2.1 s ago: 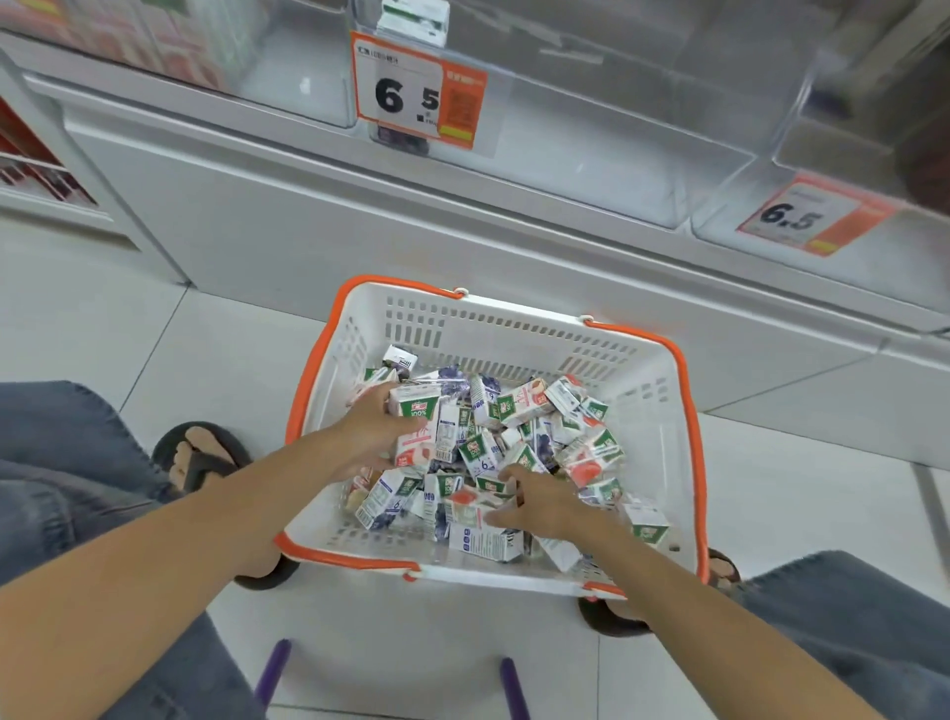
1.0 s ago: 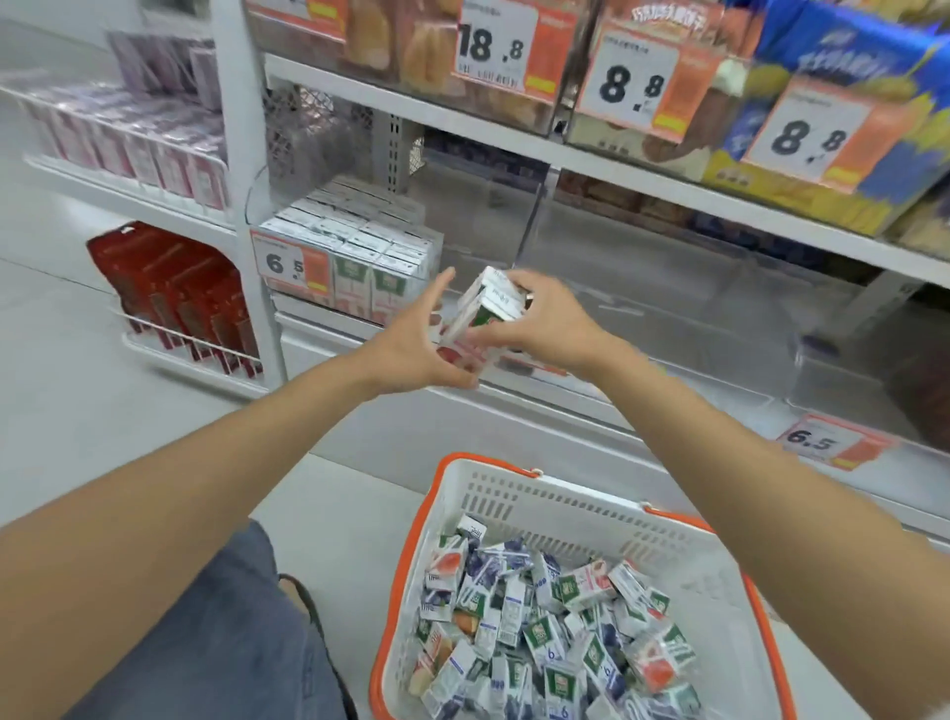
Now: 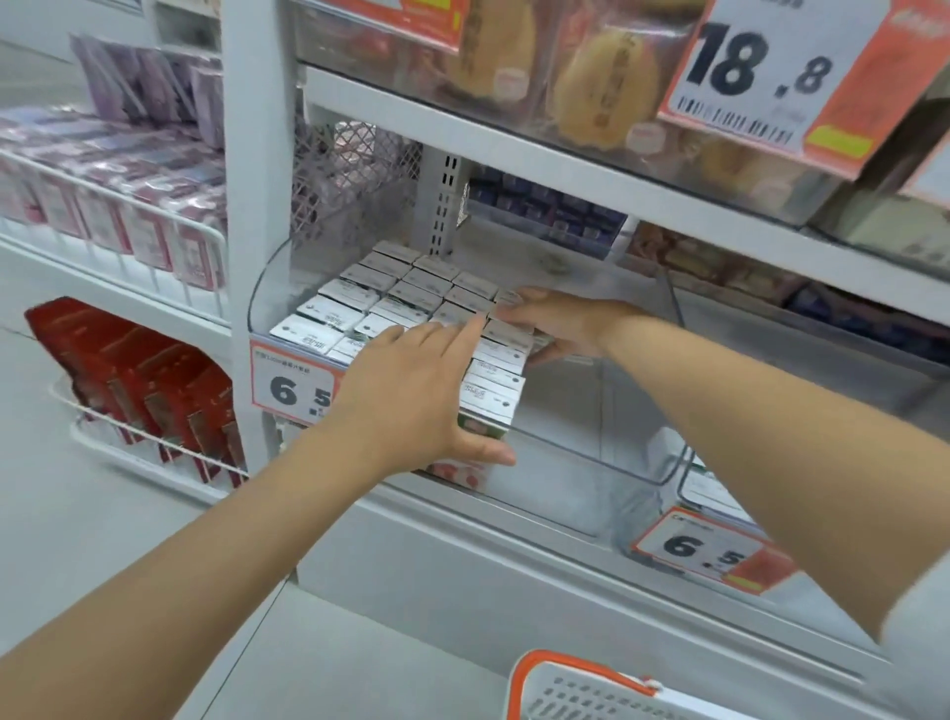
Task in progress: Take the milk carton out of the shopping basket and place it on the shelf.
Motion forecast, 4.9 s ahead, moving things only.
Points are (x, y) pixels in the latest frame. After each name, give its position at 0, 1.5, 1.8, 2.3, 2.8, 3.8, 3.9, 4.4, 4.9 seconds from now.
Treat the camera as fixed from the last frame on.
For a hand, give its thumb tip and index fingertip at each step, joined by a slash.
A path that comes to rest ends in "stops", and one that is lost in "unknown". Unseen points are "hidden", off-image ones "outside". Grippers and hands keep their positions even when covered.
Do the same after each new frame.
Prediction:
purple grape drink carton: hidden outside outside outside (908, 605) (685, 398) stops
purple grape drink carton: hidden hidden outside outside outside (687, 419) stops
left hand: (520, 459)/(480, 307) outside outside outside outside/(861, 518) (728, 541)/(680, 374) (725, 559)/(715, 422) outside outside
right hand: (490, 315)/(493, 309) outside outside outside outside/(932, 604) (711, 430)/(709, 387) (772, 468)/(767, 424) outside outside

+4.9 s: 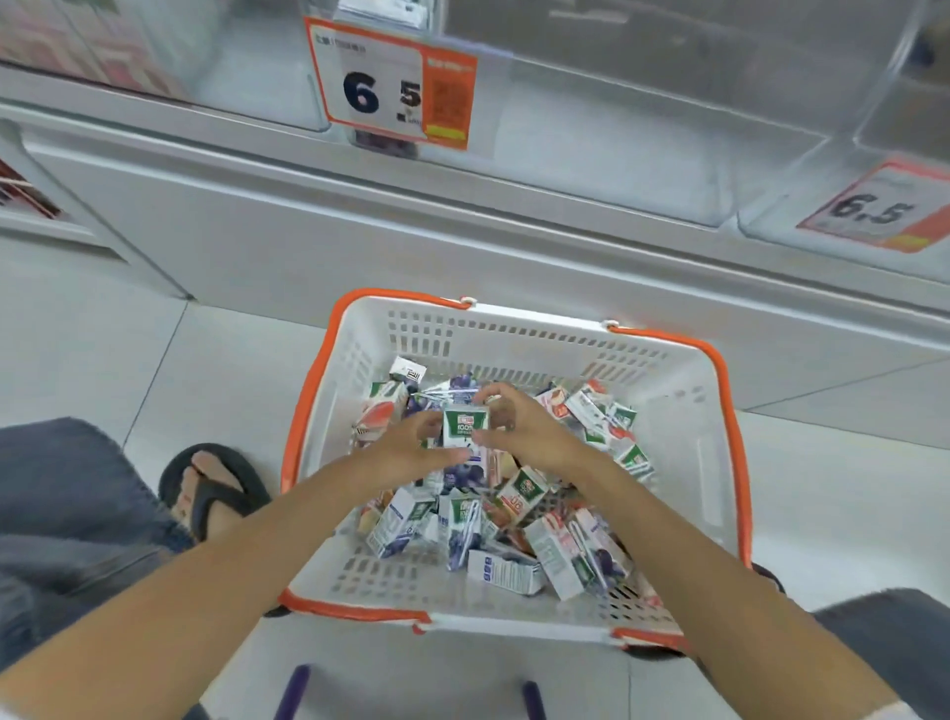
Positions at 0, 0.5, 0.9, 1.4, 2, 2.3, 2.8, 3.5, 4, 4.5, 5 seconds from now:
purple grape drink carton: (465, 442) (404, 425) (441, 373) outside outside outside outside outside stops
purple grape drink carton: (462, 530) (464, 529) (471, 377) (532, 27) outside outside outside outside stops
purple grape drink carton: hidden hidden hidden hidden hidden hidden hidden hidden (411, 412) (422, 395) (378, 388)
left hand: (469, 455)/(451, 427) (422, 440)/(409, 416) (491, 386)/(444, 349) (536, 154)/outside (440, 56)/outside (435, 42)/outside (437, 46)/outside (419, 372)/(401, 332) (403, 429)/(390, 396) (414, 420)/(394, 387) (382, 412)/(378, 377)
right hand: (468, 434)/(472, 407) (468, 534)/(465, 505) (471, 384)/(469, 358) (519, 52)/outside outside outside outside (498, 391)/(488, 375) (421, 424)/(433, 410) (447, 451)/(436, 415) (426, 535)/(405, 470)

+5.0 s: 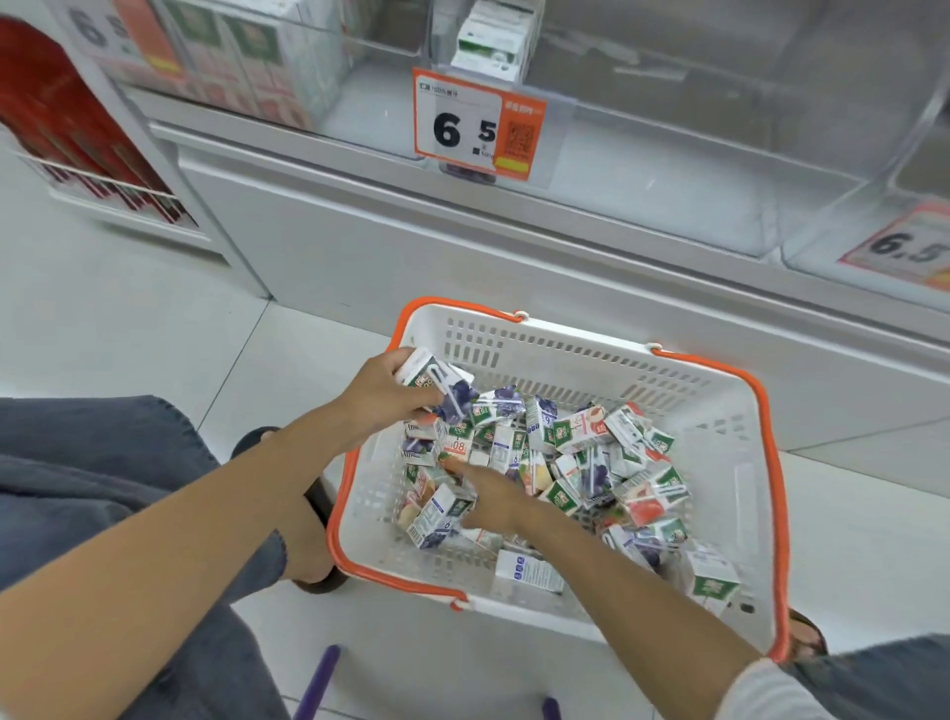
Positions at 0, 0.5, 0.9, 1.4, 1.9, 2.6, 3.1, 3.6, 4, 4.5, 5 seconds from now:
purple grape drink carton: (436, 384) (448, 374) (531, 311) outside (550, 54) stops
purple grape drink carton: (441, 514) (497, 457) (562, 347) outside (544, 84) stops
purple grape drink carton: hidden hidden hidden hidden hidden hidden hidden (464, 448) (442, 431) (479, 347) (612, 100)
purple grape drink carton: hidden hidden hidden hidden hidden (496, 405) (496, 405) (497, 405) (488, 422) (511, 352) (634, 135)
left hand: (440, 403)/(440, 373) (454, 380)/(450, 358) (589, 345)/(555, 302) (584, 101)/outside (527, 150)/outside (482, 394)/(466, 340) (470, 445)/(457, 402) (478, 453)/(464, 439) (458, 431)/(448, 415) (513, 398)/(509, 351) (606, 186)/(565, 14)
right hand: (464, 529)/(449, 468) (492, 470)/(499, 441) (550, 318)/(553, 281) outside (550, 110)/(526, 89) (537, 430)/(535, 409) (495, 450)/(505, 429) (494, 408)/(487, 390) (485, 442)/(496, 419) (498, 352)/(524, 348) (617, 152)/(630, 81)

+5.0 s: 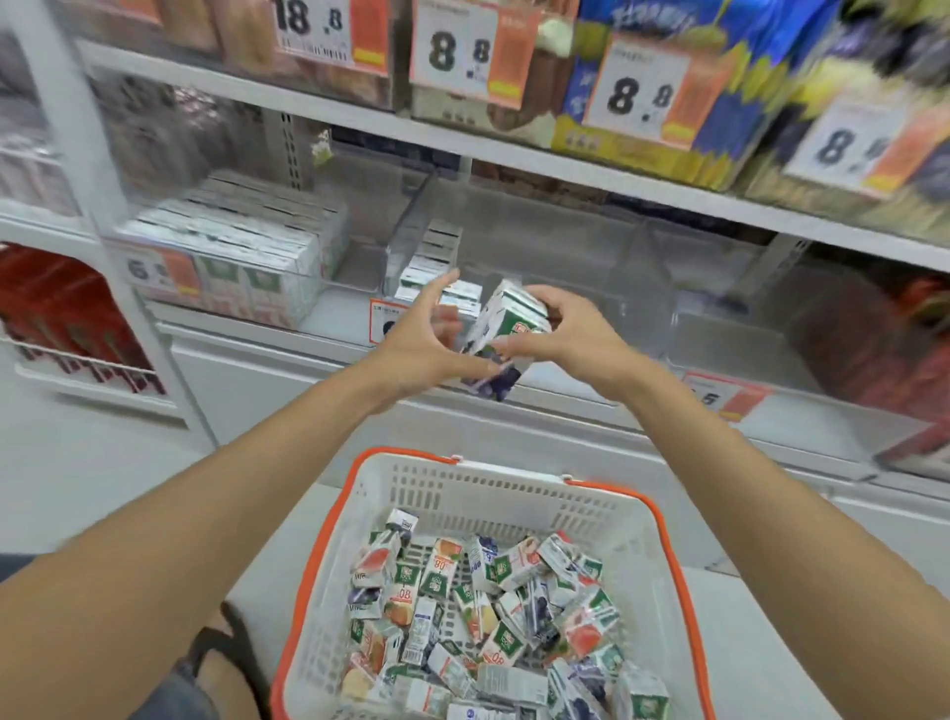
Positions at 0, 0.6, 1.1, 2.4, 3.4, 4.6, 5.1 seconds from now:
purple grape drink carton: (493, 325) (471, 267) stops
purple grape drink carton: (509, 341) (468, 280) stops
peach drink carton: hidden hidden hidden (444, 547) (398, 431) (325, 260) (323, 257)
peach drink carton: (517, 564) (517, 564) (517, 564) (514, 557) (432, 439) (320, 296) (320, 301)
left hand: (495, 371)/(463, 280) (460, 333)/(417, 237) (451, 342)/(414, 270) (464, 575)/(454, 543) (415, 499)/(419, 436) (294, 306)/(272, 251) (297, 310)/(273, 249)
right hand: (499, 353)/(503, 314) (460, 276)/(458, 273) (487, 290)/(489, 264) (521, 575)/(516, 529) (419, 462)/(408, 370) (288, 270)/(316, 272) (290, 278)/(303, 275)

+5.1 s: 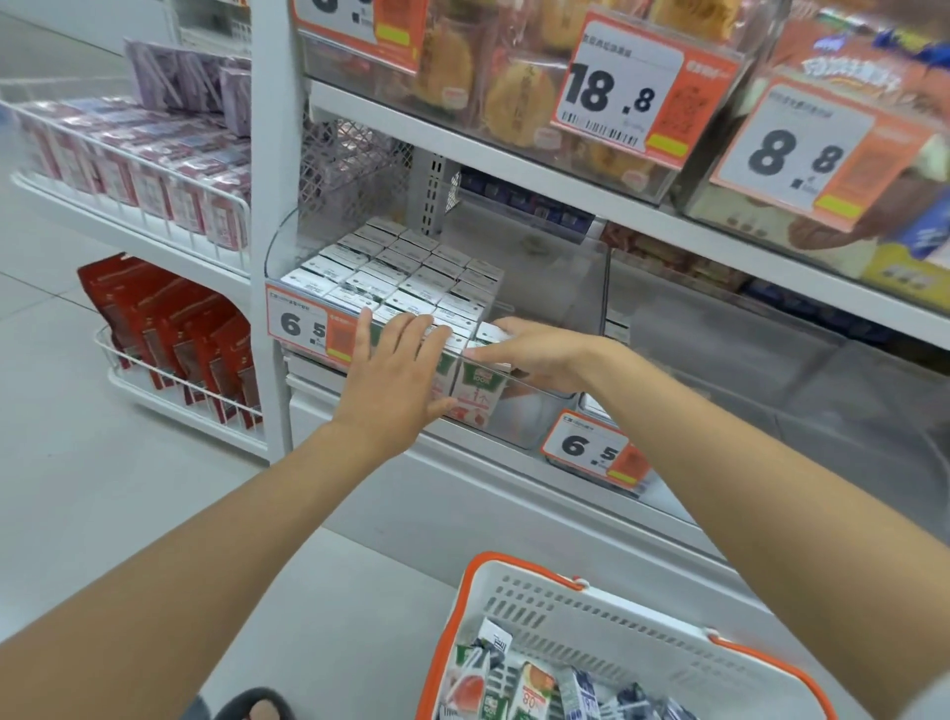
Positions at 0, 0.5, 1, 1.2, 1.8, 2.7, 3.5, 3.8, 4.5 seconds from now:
purple grape drink carton: hidden (585, 712) (585, 712) (580, 710) outside outside (686, 546) (504, 397) (408, 349)
peach drink carton: hidden hidden hidden hidden hidden outside (734, 556) (597, 391) (498, 323)
left hand: (459, 396)/(445, 322) (519, 574)/(517, 541) outside/(524, 697) outside outside/(554, 704) outside (764, 608)/(706, 546) (534, 385)/(522, 402) (426, 386)/(411, 341)
right hand: (461, 360)/(464, 352) (555, 574)/(544, 547) outside outside/(581, 666) outside/(574, 705) outside (734, 542)/(733, 524) (593, 369)/(604, 363) (489, 318)/(493, 335)

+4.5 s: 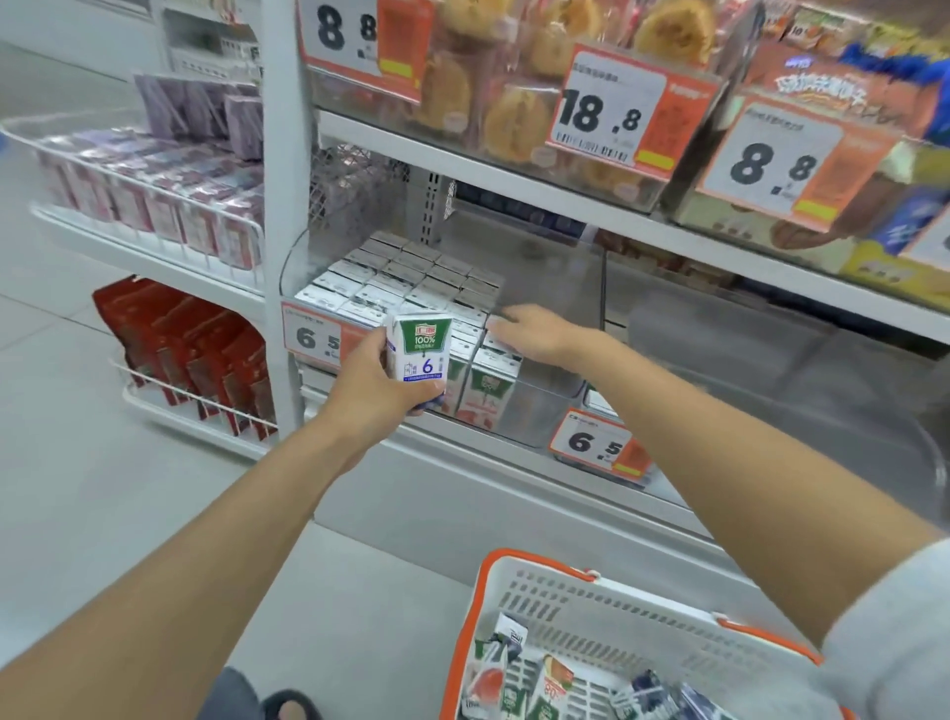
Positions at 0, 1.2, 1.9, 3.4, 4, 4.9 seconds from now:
purple grape drink carton: (420, 358) (643, 341) (657, 353) hidden hidden hidden
orange drink carton: hidden hidden hidden (552, 674) (733, 599) outside
orange drink carton: (549, 690) (549, 690) (549, 690) (629, 656) (811, 630) outside
left hand: (438, 392)/(422, 350) (638, 452)/(612, 342) (617, 715)/(589, 659) (585, 669)/(555, 657) (770, 576)/(745, 578) outside/(917, 435)
right hand: (493, 324)/(497, 340) (636, 357)/(635, 329) outside/(653, 685) (616, 700)/(632, 631) (818, 655)/(810, 621) outside

